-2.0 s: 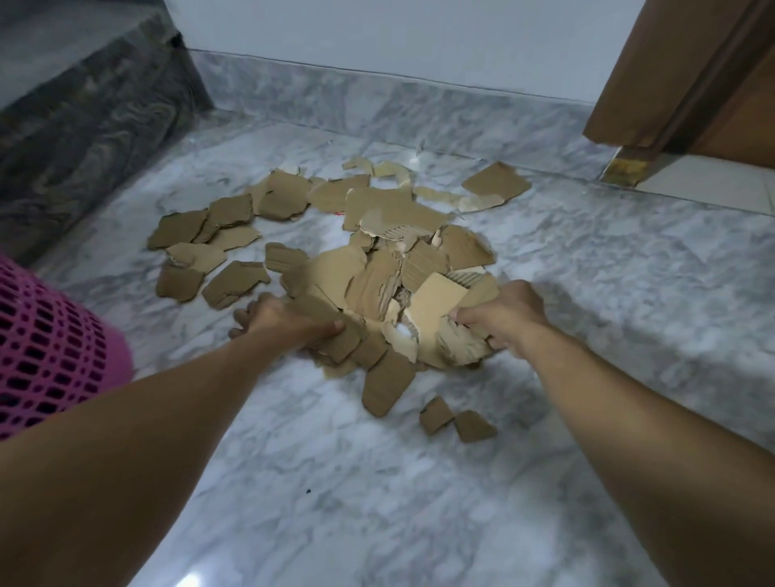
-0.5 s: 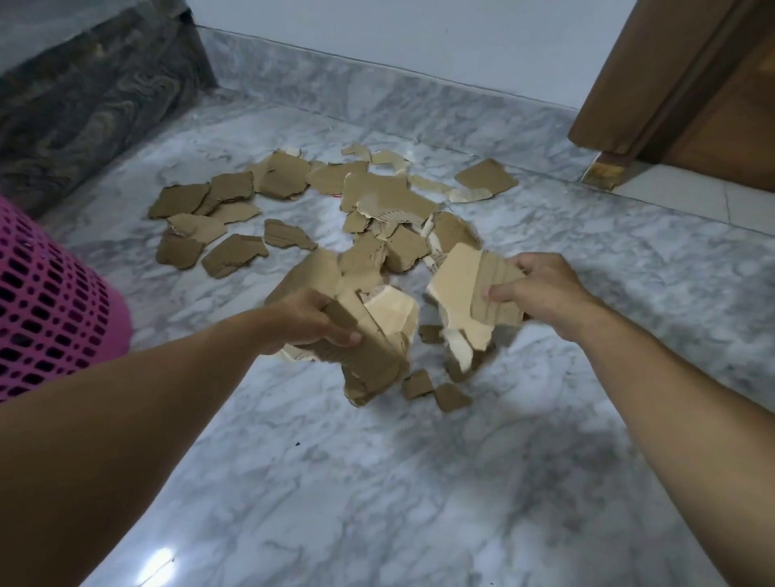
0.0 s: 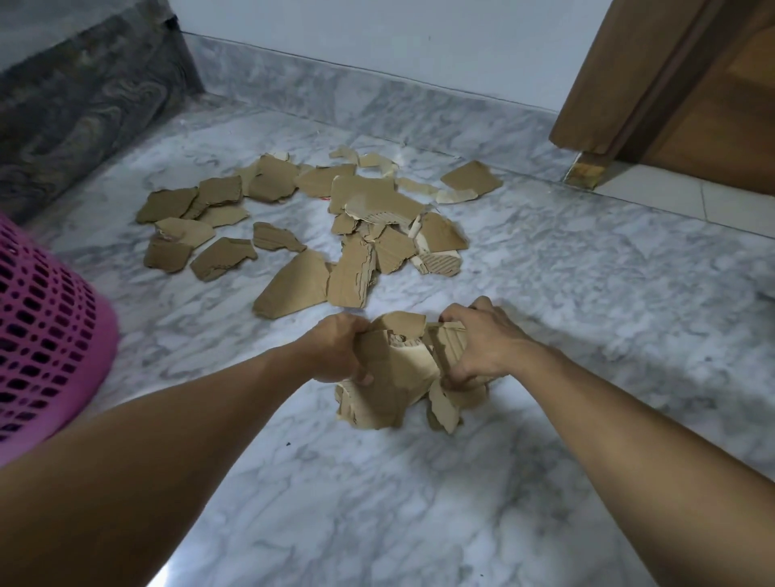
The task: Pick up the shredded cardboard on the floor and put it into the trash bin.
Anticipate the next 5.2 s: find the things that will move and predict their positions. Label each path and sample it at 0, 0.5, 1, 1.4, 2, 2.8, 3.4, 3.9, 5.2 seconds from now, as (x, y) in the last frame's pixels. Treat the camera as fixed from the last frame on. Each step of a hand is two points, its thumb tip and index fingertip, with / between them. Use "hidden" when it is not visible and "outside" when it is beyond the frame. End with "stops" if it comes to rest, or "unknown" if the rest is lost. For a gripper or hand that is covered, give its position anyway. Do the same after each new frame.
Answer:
bunch of brown cardboard scraps: (385, 375) (363, 367) (337, 363) (321, 372) (302, 380) (335, 379) (303, 379) (302, 379) (138, 244)
bunch of light tan cardboard scraps: (448, 363) (430, 367) (442, 345) (409, 360) (409, 339) (423, 396) (429, 407) (428, 424) (323, 234)
left hand: (371, 379)/(371, 343) (350, 371)/(347, 336) (322, 374)/(313, 338) (306, 380)/(299, 356) (286, 392)/(280, 367) (323, 387)/(304, 364) (289, 383)/(276, 363) (289, 385)/(274, 363) (111, 247)/(89, 218)
right hand: (443, 388)/(441, 320) (437, 397)/(416, 327) (441, 371)/(461, 330) (394, 384)/(420, 336) (391, 360)/(421, 324) (432, 449)/(394, 336) (463, 409)/(391, 367) (452, 415)/(369, 399) (264, 235)/(274, 170)

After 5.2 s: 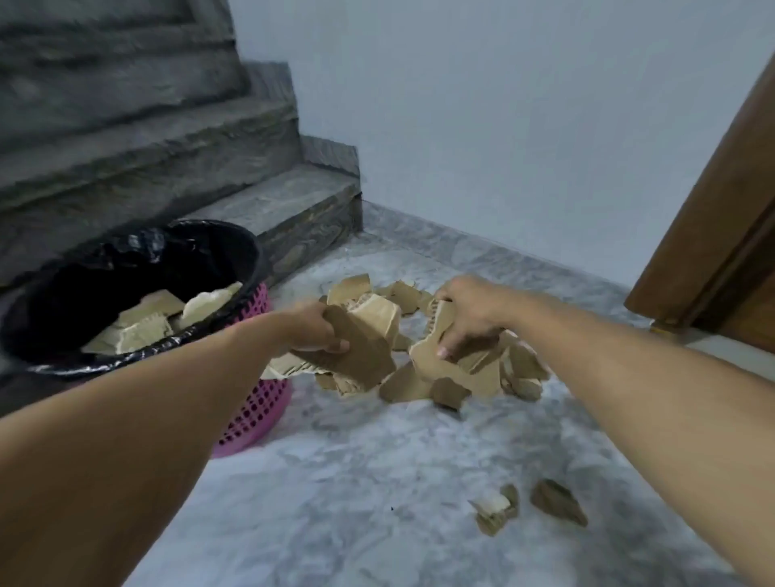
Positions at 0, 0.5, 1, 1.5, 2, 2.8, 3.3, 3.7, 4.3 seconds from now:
bunch of brown cardboard scraps: (357, 345) (122, 245) (127, 328) hidden hidden hidden hidden hidden hidden
bunch of light tan cardboard scraps: (454, 357) (209, 204) (193, 303) hidden hidden hidden hidden hidden hidden
bunch of torn cardboard pieces: (403, 385) (403, 385) (403, 385) (403, 385) (403, 385) (416, 375) (414, 370) (413, 370) (408, 372)
left hand: (350, 346)/(335, 327) (111, 249)/(105, 238) (148, 305)/(118, 299) (310, 266)/(297, 251) (417, 410)/(404, 378) (415, 394)/(402, 365) (410, 380)/(401, 355) (411, 381)/(396, 360) (411, 355)/(376, 341)
right hand: (433, 357)/(438, 321) (172, 187)/(207, 150) (196, 236)/(213, 224) (394, 298)/(403, 301) (480, 486)/(538, 446) (483, 392)/(496, 389) (477, 472)/(473, 392) (459, 454)/(465, 383) (464, 373)/(481, 344)

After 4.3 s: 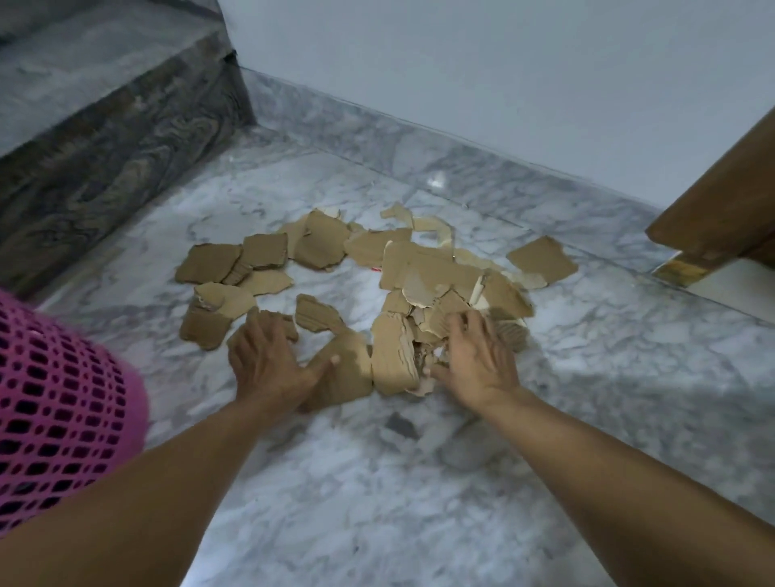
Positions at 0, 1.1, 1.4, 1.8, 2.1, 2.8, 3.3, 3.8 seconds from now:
bunch of torn cardboard pieces: (339, 369) (343, 358) (349, 354) (340, 345) (326, 320) outside outside outside
bunch of wide and ribbed cardboard scraps: (434, 278) (438, 295) (426, 305) (438, 300) (449, 269) (315, 115) outside outside
left hand: (340, 348)/(285, 323) (375, 361)/(304, 305) (378, 366)/(330, 322) (361, 332)/(342, 327) (329, 297)/(325, 292) outside unknown
right hand: (422, 365)/(446, 315) (431, 298)/(490, 266) (421, 320)/(454, 302) (440, 316)/(450, 293) (454, 287)/(466, 258) (320, 143)/(372, 91) outside outside

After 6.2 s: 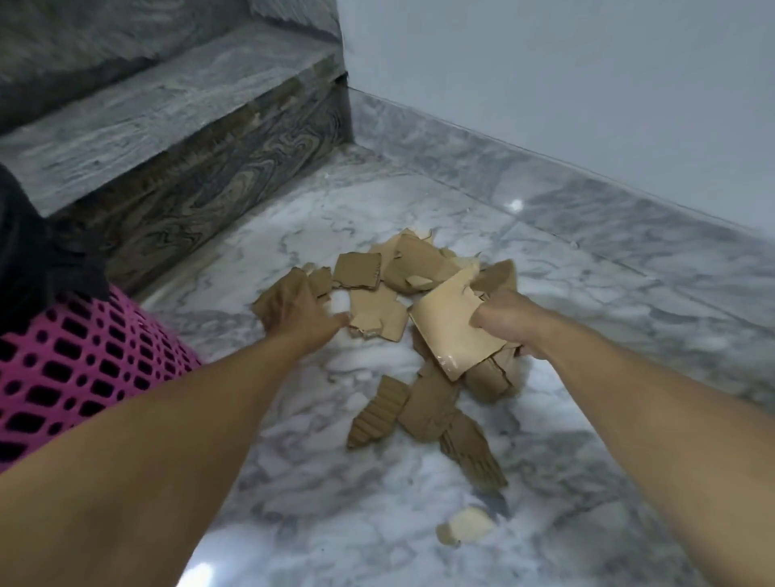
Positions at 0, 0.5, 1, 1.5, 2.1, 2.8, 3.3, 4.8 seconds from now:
bunch of small dark cardboard scraps: (288, 298) (355, 313) (405, 303) (428, 299) (394, 291) outside outside hidden
cardboard bunch with large flat piece: (460, 327) (436, 332) (484, 352) (489, 353) (516, 317) outside outside hidden
handful of corrugated cardboard scraps: (379, 413) (379, 413) (379, 413) (379, 413) (379, 413) (379, 413) (379, 413) (467, 454)
stack of ragged cardboard scraps: (442, 418) (442, 418) (442, 418) (442, 418) (442, 418) (442, 418) hidden (514, 436)
left hand: (354, 313)/(309, 271) (405, 322)/(342, 284) (422, 316)/(375, 287) (424, 326)/(421, 297) (380, 325)/(392, 291) outside outside (462, 501)/(456, 424)
right hand: (473, 321)/(481, 323) (426, 351)/(461, 304) (484, 373)/(507, 317) (486, 370)/(513, 320) (509, 338)/(534, 270) outside outside (481, 441)/(567, 433)

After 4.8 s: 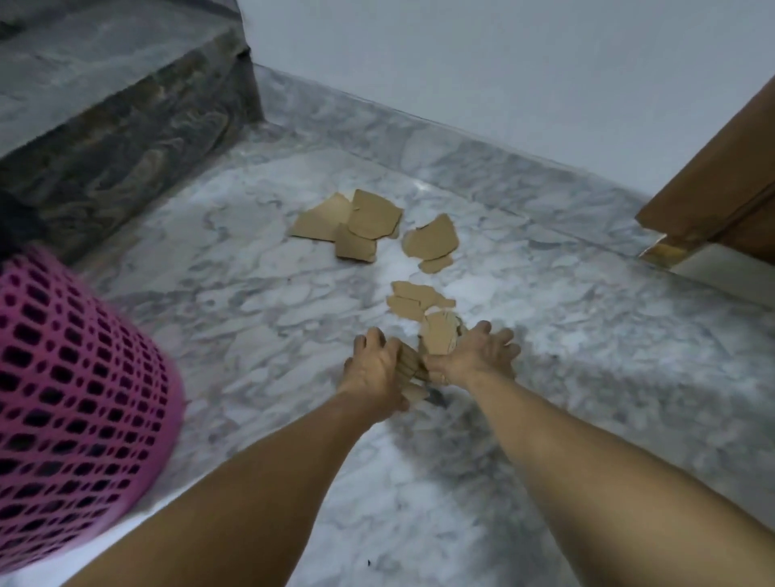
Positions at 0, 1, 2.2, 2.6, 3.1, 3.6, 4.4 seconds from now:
handful of corrugated cardboard scraps: (409, 373) (420, 293) (362, 254) (349, 235) (351, 240) (350, 256) (357, 269)
stack of ragged cardboard scraps: (441, 335) (490, 215) (418, 249) (384, 208) (381, 217) (385, 237) (422, 272)
left hand: (410, 404)/(397, 349) (400, 284)/(403, 277) (361, 265)/(354, 253) (343, 240)/(325, 226) (357, 254)/(314, 225) (354, 267)/(330, 258) (347, 281)/(328, 270)
right hand: (418, 354)/(480, 337) (486, 236)/(498, 216) (430, 265)/(427, 243) (377, 222)/(392, 211) (384, 239)/(397, 205) (385, 260)/(387, 235) (449, 280)/(438, 267)

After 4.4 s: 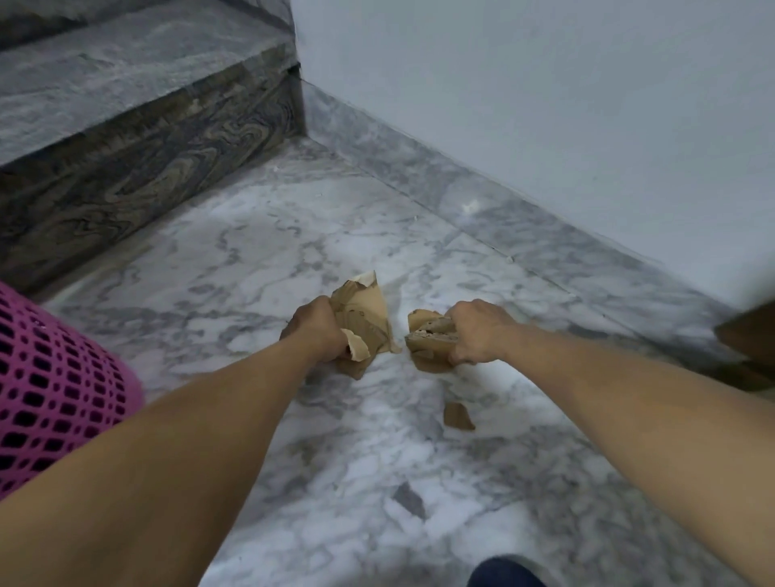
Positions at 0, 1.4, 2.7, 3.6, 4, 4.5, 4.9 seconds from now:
handful of corrugated cardboard scraps: (361, 324) (338, 366) (70, 50) outside outside outside outside
stack of ragged cardboard scraps: (432, 341) (430, 416) outside outside outside outside outside
left hand: (346, 336)/(330, 318) (308, 380)/(301, 352) (47, 117)/(31, 63) outside outside outside outside
right hand: (462, 359)/(453, 339) (451, 439)/(436, 408) outside outside outside outside outside

